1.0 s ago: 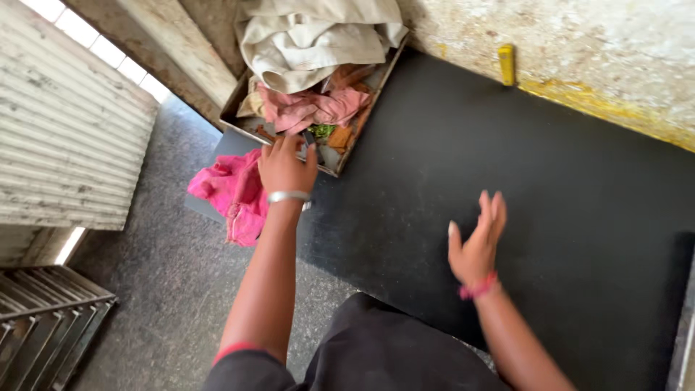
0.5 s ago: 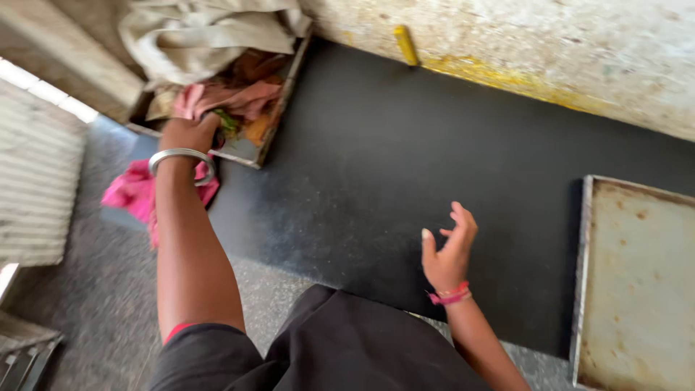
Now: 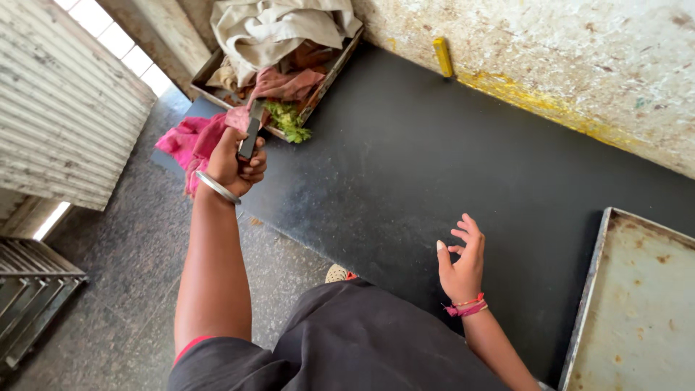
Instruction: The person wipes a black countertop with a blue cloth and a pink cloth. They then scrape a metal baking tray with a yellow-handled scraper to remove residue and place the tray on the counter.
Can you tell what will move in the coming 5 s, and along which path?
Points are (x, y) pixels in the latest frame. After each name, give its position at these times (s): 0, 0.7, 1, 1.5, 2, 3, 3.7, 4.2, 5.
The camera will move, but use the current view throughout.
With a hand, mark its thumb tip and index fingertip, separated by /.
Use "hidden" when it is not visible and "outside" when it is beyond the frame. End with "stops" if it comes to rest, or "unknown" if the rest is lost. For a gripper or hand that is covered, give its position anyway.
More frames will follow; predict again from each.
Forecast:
long knife with black handle: (255, 117) (327, 156) (442, 154) (468, 168) (474, 143) (501, 83) hidden hidden hidden
left hand: (245, 132)/(258, 144) (345, 233)/(337, 232) (397, 244)/(385, 226) (412, 254)/(408, 230) (340, 190)/(330, 166) (378, 239)/(383, 219) (399, 273)/(407, 258) (464, 369)/(485, 364) outside
right hand: (440, 243)/(465, 216) (435, 262)/(441, 242) (401, 250)/(396, 233) (405, 243)/(405, 225) (464, 183)/(477, 168) (477, 140)/(483, 136) (496, 343)/(487, 333) outside outside

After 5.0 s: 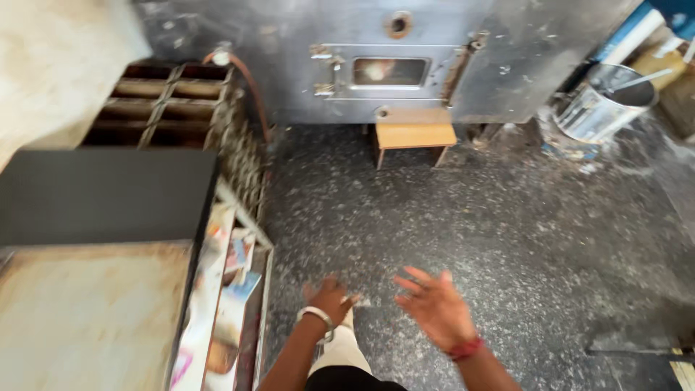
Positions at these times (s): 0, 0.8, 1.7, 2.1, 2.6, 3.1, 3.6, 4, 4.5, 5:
orange plastic bag of vegetables: hidden outside outside outside outside (415, 13) (333, 90) (216, 126) (38, 156) (32, 139)
left hand: (359, 303)/(355, 276) (440, 146)/(439, 133) (469, 65)/(465, 51) (445, 28)/(437, 14) (439, 73)/(423, 65) (396, 124)/(387, 128) (347, 110)/(340, 113) (265, 154)/(254, 164) (282, 210)/(281, 230) (294, 216)/(286, 243)
right hand: (446, 279)/(416, 277) (549, 196)/(540, 193) (539, 80)/(531, 82) (527, 2)/outside outside outside (334, 47)/(340, 44) (181, 99)/(190, 92) outside/(9, 149) (270, 213)/(282, 218)

